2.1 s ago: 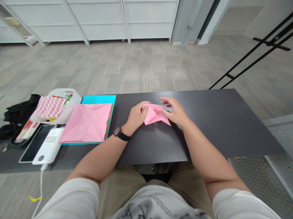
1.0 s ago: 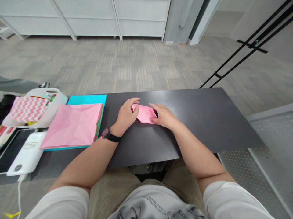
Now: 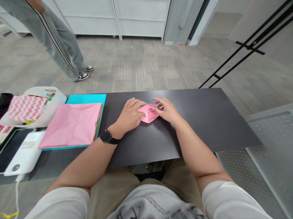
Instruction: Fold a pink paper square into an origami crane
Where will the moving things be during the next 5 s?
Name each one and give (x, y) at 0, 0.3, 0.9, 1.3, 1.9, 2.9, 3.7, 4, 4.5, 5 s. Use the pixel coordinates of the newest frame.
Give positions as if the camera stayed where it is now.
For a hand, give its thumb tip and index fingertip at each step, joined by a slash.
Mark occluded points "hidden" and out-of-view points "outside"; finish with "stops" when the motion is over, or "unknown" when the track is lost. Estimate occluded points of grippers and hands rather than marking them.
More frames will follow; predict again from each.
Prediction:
folded pink origami paper: (149, 113) (149, 112) (148, 111) stops
left hand: (141, 115)/(144, 118) (147, 121)/(145, 119) (144, 117)/(145, 120) (146, 118)/(147, 120) (146, 118)/(146, 118) (142, 117)/(149, 115) (146, 121)/(152, 119) (145, 120)/(152, 118) (142, 121)/(151, 117) (141, 119)/(146, 122)
right hand: (154, 109)/(151, 100) (155, 106)/(153, 97) (152, 114)/(151, 111) (154, 118)/(151, 117) (157, 113)/(156, 112) (156, 108)/(155, 105) (158, 105)/(165, 98) (163, 100)/(166, 94) (153, 110)/(155, 102) (153, 109)/(155, 102)

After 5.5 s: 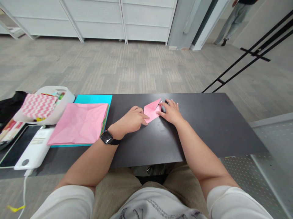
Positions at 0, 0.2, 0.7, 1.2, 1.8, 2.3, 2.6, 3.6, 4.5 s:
folded pink origami paper: (152, 111) (153, 110) (152, 113) (152, 116) (152, 117) (153, 119) (154, 118) (155, 120) (155, 113)
left hand: (141, 122)/(148, 127) (143, 119)/(148, 125) (144, 111)/(147, 111) (147, 113)/(149, 113) (146, 112)/(150, 111) (146, 114)/(152, 111) (146, 119)/(147, 116) (148, 121)/(150, 119) (152, 121)/(155, 121)
right hand: (157, 112)/(159, 104) (156, 115)/(159, 105) (157, 116)/(156, 108) (154, 119)/(153, 112) (154, 118)/(151, 115) (151, 118)/(149, 117) (149, 124)/(148, 118) (152, 128)/(151, 123) (160, 120)/(157, 119)

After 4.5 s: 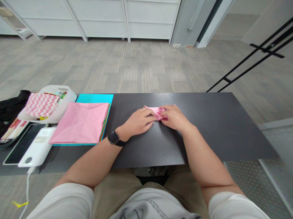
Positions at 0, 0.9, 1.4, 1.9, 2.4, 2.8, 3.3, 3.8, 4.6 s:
left hand: (153, 122)/(157, 121) (155, 125)/(160, 121) (155, 128)/(159, 122) (153, 127)/(157, 121) (145, 115)/(144, 115) (154, 128)/(159, 118) (155, 130)/(159, 120) (155, 127)/(159, 120) (149, 116)/(151, 116)
right hand: (162, 120)/(159, 119) (162, 117)/(157, 110) (161, 115)/(158, 112) (161, 117)/(160, 113) (161, 117)/(160, 113) (160, 117)/(158, 112) (168, 120)/(169, 104) (177, 117)/(175, 107) (159, 112)/(159, 105)

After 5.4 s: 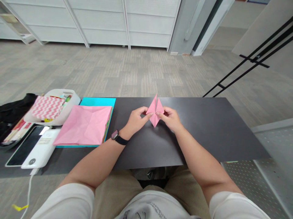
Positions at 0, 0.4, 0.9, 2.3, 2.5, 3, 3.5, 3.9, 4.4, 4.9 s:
folded pink origami paper: (155, 112) (155, 113) (157, 111) (154, 118) (154, 118) (154, 121) (154, 121) (154, 121) (155, 121) (156, 119)
left hand: (152, 113)/(150, 115) (153, 113)/(148, 116) (147, 108)/(149, 109) (151, 119)/(151, 121) (151, 121)/(150, 122) (153, 123)/(150, 126) (151, 122)/(151, 124) (149, 124)/(153, 127) (148, 123)/(153, 126) (152, 127)/(156, 126)
right hand: (156, 113)/(157, 114) (155, 114)/(158, 116) (159, 108)/(159, 110) (157, 119)/(156, 119) (157, 120)/(157, 121) (157, 123)/(156, 125) (157, 122)/(156, 123) (157, 122)/(156, 122) (160, 123)/(160, 118) (159, 121)/(158, 109)

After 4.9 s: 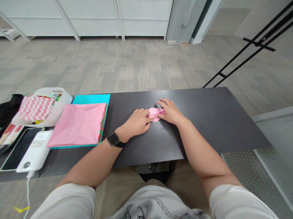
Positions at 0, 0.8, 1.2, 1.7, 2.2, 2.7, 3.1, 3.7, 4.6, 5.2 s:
left hand: (150, 123)/(154, 121) (152, 125)/(155, 119) (152, 125)/(154, 121) (152, 124)/(154, 115) (152, 122)/(152, 116) (147, 118)/(153, 118) (151, 118)/(150, 119) (149, 115)/(151, 114) (147, 117)/(151, 118) (147, 117)/(152, 118)
right hand: (157, 116)/(155, 103) (157, 117)/(156, 104) (159, 117)/(159, 102) (158, 109)/(154, 108) (156, 113)/(152, 111) (156, 112)/(151, 111) (155, 114)/(151, 111) (154, 116)/(151, 114) (155, 114)/(154, 113) (154, 114)/(154, 109)

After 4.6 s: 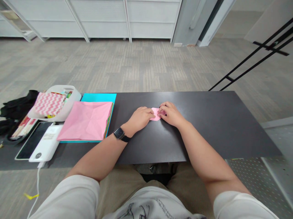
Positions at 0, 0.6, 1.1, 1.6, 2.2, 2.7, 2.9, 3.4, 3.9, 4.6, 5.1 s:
left hand: (151, 117)/(155, 119) (151, 118)/(156, 119) (153, 120)/(155, 120) (157, 125)/(161, 117) (153, 119)/(152, 120) (156, 121)/(159, 116) (155, 124)/(159, 118) (156, 122)/(159, 118) (154, 116)/(157, 110) (150, 111)/(152, 112) (152, 116)/(153, 116)
right hand: (159, 115)/(159, 113) (158, 115)/(158, 110) (164, 114)/(164, 103) (160, 113)/(158, 107) (160, 113)/(158, 109) (161, 113)/(158, 109) (161, 113)/(158, 107) (165, 110)/(165, 105) (164, 110)/(164, 110) (165, 105)/(163, 104) (163, 111)/(161, 106)

